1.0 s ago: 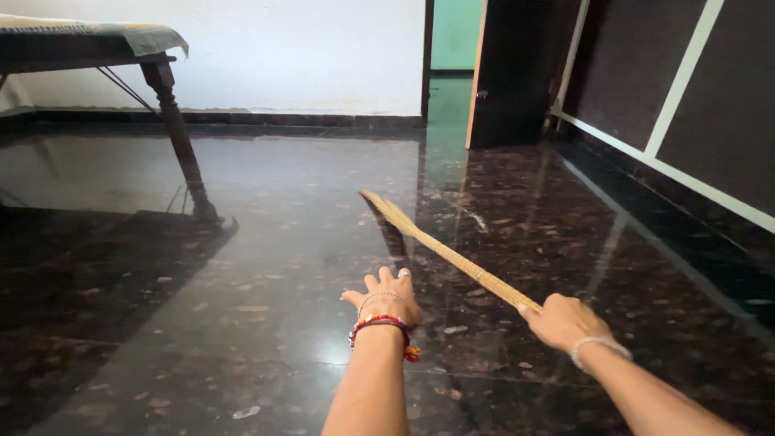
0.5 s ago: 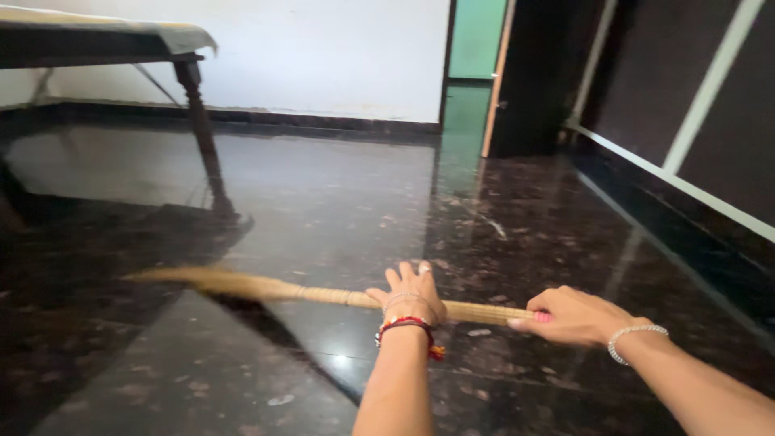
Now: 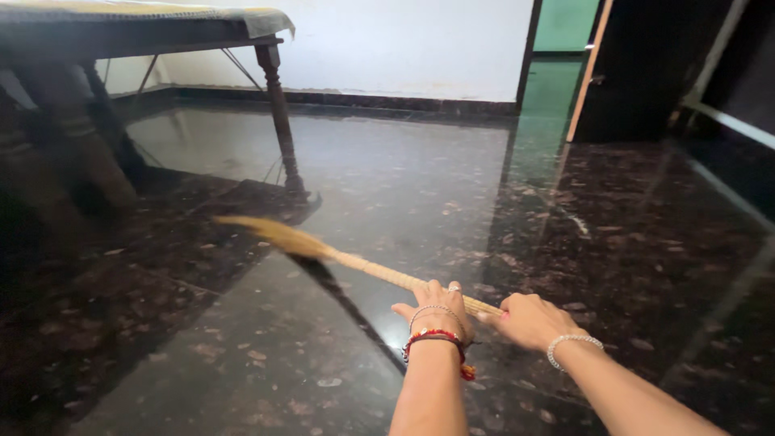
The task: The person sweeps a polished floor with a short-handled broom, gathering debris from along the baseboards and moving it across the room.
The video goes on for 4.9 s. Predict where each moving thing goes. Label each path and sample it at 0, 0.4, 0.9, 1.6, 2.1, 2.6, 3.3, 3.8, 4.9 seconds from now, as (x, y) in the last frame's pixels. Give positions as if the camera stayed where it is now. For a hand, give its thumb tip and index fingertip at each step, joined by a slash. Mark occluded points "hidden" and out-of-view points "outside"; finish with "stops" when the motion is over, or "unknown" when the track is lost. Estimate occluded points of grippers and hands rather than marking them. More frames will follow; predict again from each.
straw broom with pink handle: (385, 274) (444, 256) (528, 245) (470, 278) (461, 303) (486, 270) (494, 272) (487, 283) (541, 256)
left hand: (461, 324)/(452, 288) (452, 336)/(439, 293) (431, 322)/(427, 281) (449, 302)/(446, 259) (452, 326)/(451, 291) (460, 338)/(458, 302) (453, 316)/(452, 275) (450, 300)/(452, 253) (449, 296)/(443, 253)
right hand: (480, 317)/(508, 330) (518, 305)/(541, 316) (585, 283)/(613, 314) (584, 311)/(614, 330) (570, 328)/(600, 342) (573, 337)/(579, 342) (555, 331)/(561, 341) (572, 321)/(599, 327) (605, 296)/(639, 333)

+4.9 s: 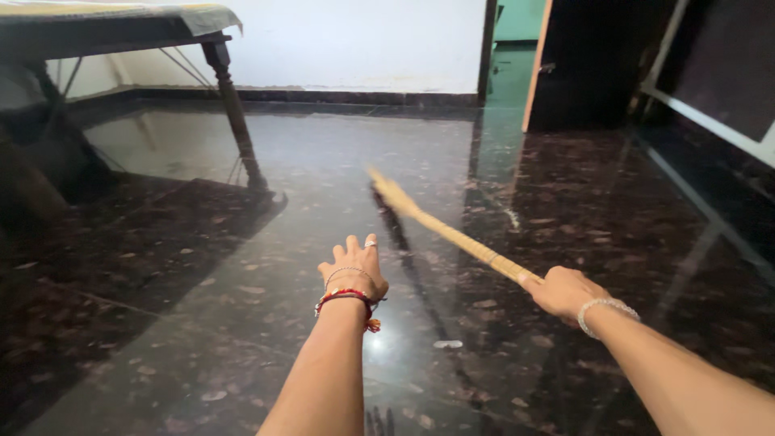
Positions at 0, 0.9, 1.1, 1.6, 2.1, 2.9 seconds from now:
straw broom with pink handle: (465, 242) (410, 233) (370, 221) (422, 227) (469, 369) (446, 270)
left hand: (371, 283)/(370, 242) (418, 254)/(414, 273) (422, 254)/(425, 260) (384, 283)/(363, 292) (378, 370)/(331, 380) (426, 289)/(390, 308)
right hand: (520, 278)/(551, 311) (472, 277)/(490, 304) (436, 276)/(434, 305) (498, 256)/(499, 264) (494, 264)/(498, 266) (492, 259)/(495, 265)

